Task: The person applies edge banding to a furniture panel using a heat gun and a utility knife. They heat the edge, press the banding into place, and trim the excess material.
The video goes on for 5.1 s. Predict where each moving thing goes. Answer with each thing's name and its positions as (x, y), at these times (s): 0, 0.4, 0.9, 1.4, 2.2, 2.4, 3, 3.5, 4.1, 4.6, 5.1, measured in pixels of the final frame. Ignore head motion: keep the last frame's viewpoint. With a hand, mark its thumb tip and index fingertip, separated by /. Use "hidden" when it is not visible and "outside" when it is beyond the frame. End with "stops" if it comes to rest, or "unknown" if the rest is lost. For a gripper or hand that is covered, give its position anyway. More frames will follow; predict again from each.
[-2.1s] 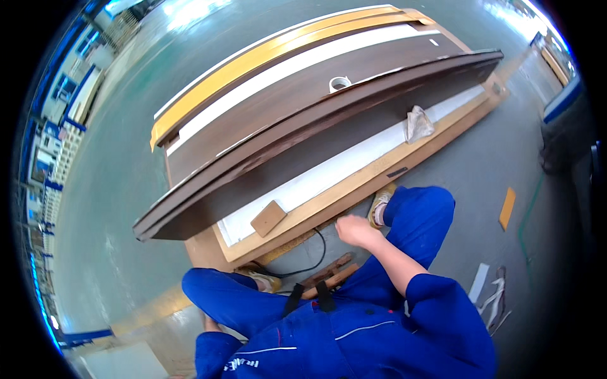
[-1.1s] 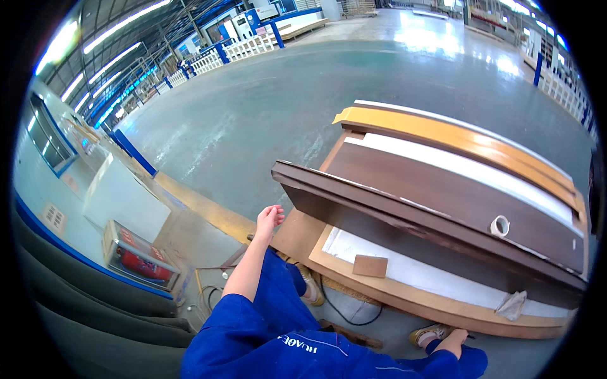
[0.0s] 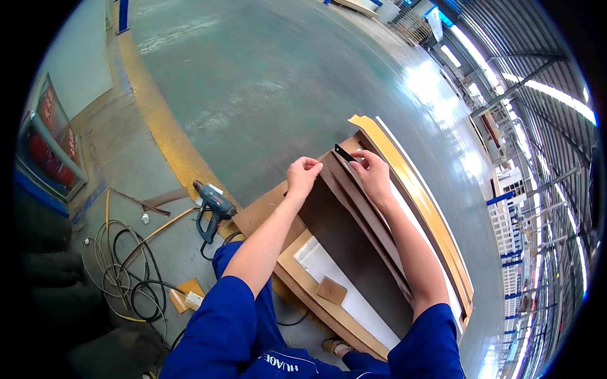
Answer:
black utility knife blade: (345, 154) (325, 158) (320, 159) (329, 166) (341, 189) (347, 196) (329, 165) (328, 165) (326, 168) (326, 169) (328, 172)
brown strip of excess edge banding: (372, 223) (358, 216) (357, 214) (363, 219) (373, 240) (378, 246) (368, 231) (370, 234) stops
left hand: (320, 163)/(316, 164) (320, 165)/(316, 166) (318, 165)/(315, 165) (318, 163)/(315, 164) (315, 162)/(312, 163) (316, 162)/(313, 164) (322, 184)/(315, 179) (332, 180)/(330, 181) stops
right hand: (354, 163)/(355, 156) (337, 163)/(334, 159) (330, 160)/(328, 158) (336, 166)/(333, 164) (349, 189)/(344, 187) (353, 194)/(348, 193) (340, 169)/(338, 164) (341, 170)/(339, 165) (337, 172)/(335, 169) (336, 170)/(332, 167) (337, 172)/(335, 171)

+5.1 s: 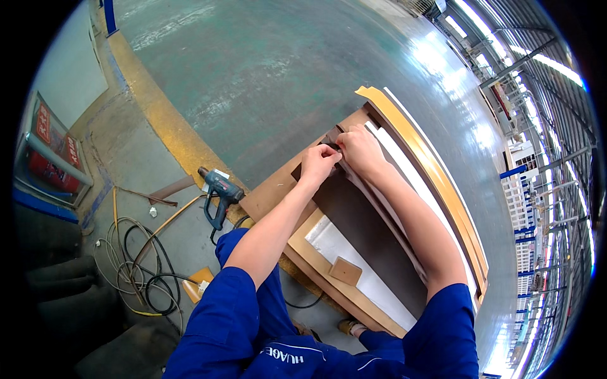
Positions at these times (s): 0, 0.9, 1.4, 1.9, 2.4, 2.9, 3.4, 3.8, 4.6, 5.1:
black utility knife blade: (334, 146) (342, 150) (345, 154) (355, 167) (365, 179) (373, 191) hidden hidden hidden hidden
brown strip of excess edge banding: (383, 214) (381, 213) (382, 214) (386, 221) (390, 229) (393, 232) (395, 238) (399, 245) (402, 251) (400, 251)
left hand: (339, 155)/(337, 157) (339, 155)/(336, 157) (338, 154)/(335, 157) (339, 156)/(336, 158) (335, 153)/(331, 156) (332, 151)/(329, 154) (329, 151)/(326, 154) (327, 150)/(324, 153) (323, 147)/(320, 149) (320, 145)/(318, 147)
right hand: (344, 146)/(342, 145) (347, 153)/(345, 151) (351, 158)/(349, 156) (359, 172)/(360, 168) (371, 182)/(369, 181) (382, 192)/(378, 192) (394, 210)/(388, 209) (403, 225)/(398, 224) (415, 246)/(414, 246) (420, 254)/(419, 255)

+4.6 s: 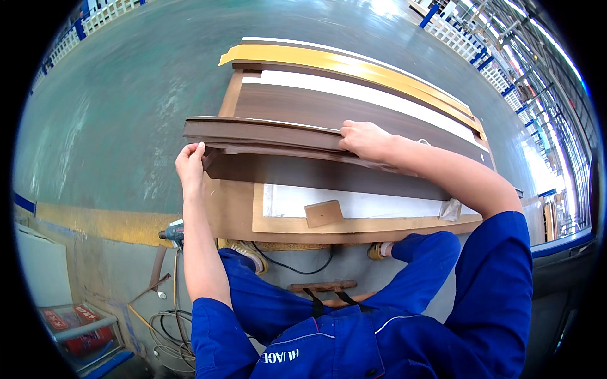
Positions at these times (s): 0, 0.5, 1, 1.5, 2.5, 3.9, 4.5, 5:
black utility knife blade: hidden hidden hidden hidden hidden (478, 197) (422, 158) (414, 162)
brown strip of excess edge banding: (350, 159) (351, 160) (349, 162) (352, 162) (370, 171) (402, 166) stops
left hand: (201, 142)/(202, 145) (199, 142)/(200, 146) (198, 143)/(199, 146) (196, 143)/(197, 147) (200, 176)/(197, 177) (388, 159)/(388, 162) (402, 165)/(403, 165) (402, 164)/(406, 163)
right hand: (351, 147)/(352, 148) (366, 150)/(366, 151) (382, 153)/(381, 154) (403, 158)/(401, 158) (450, 182)/(446, 179) (480, 202)/(479, 197) (433, 158)/(431, 154) (424, 158)/(420, 156)

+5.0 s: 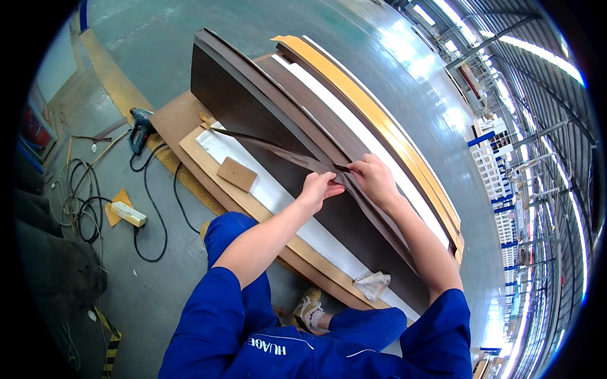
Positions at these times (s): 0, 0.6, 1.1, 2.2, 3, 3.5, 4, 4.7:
black utility knife blade: (341, 169) (343, 172) (350, 180) (385, 219) (403, 242) (431, 255) (428, 278) (423, 258)
brown strip of excess edge banding: (337, 178) (336, 175) (337, 178) (334, 182) (332, 186) (347, 213) (376, 236) (367, 221)
left hand: (333, 173)/(339, 176) (333, 172)/(338, 175) (332, 173)/(337, 175) (327, 174)/(328, 179) (323, 174)/(322, 179) (337, 219)/(337, 230) (385, 240)/(384, 236) (379, 223)/(374, 221)
right hand: (355, 172)/(352, 168) (354, 174)/(354, 175) (362, 182)/(360, 180) (395, 219)/(392, 220) (412, 243)/(410, 244) (438, 266)/(438, 262) (433, 287)/(434, 282) (430, 267)/(431, 261)

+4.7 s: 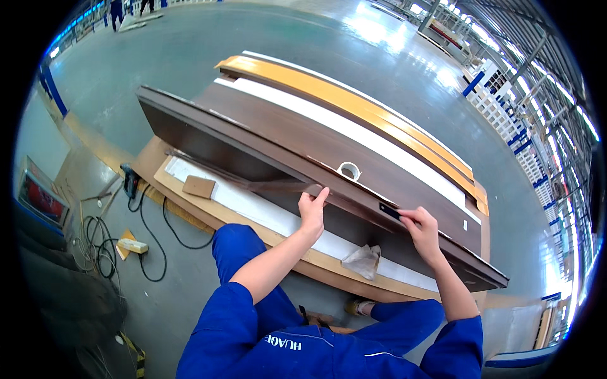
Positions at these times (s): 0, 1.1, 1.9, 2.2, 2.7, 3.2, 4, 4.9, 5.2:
black utility knife blade: (390, 211) (319, 183) (323, 183) (324, 184) (326, 185) (327, 186) (328, 184) (333, 188) (337, 191)
right hand: (404, 220)/(401, 213) (326, 183)/(325, 181) (328, 181)/(328, 179) (330, 182)/(330, 180) (333, 184)/(333, 182) (335, 185)/(335, 184) (338, 184)/(340, 184) (346, 186)/(347, 188) (351, 189)/(353, 191)

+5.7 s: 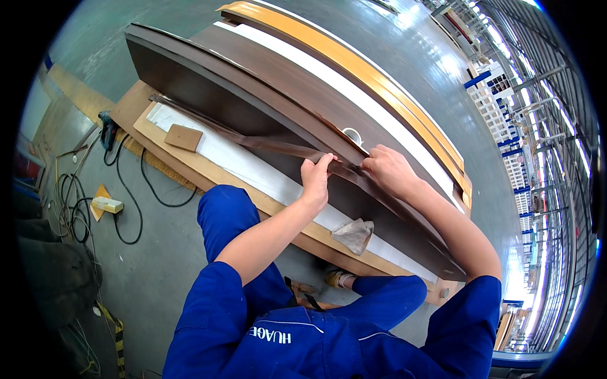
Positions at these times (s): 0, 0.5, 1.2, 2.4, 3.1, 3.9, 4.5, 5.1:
black utility knife blade: (358, 169) (370, 176) (381, 184) (402, 203) (414, 214) (424, 224) (431, 227) (418, 245)
brown strip of excess edge banding: (313, 155) (312, 154) (311, 154) (308, 153) (308, 152) (306, 150) (303, 151) (291, 193)
left hand: (331, 154)/(332, 157) (328, 154)/(329, 156) (328, 153)/(328, 156) (320, 149)/(317, 151) (318, 149)/(316, 151) (314, 147)/(313, 149) (311, 149)/(311, 152) (284, 201)/(292, 214)
right hand: (371, 169)/(372, 170) (380, 177)/(380, 178) (391, 185)/(389, 186) (411, 205)/(412, 206) (421, 216)/(420, 216) (430, 226)/(431, 227) (436, 230)/(434, 230) (421, 256)/(426, 250)

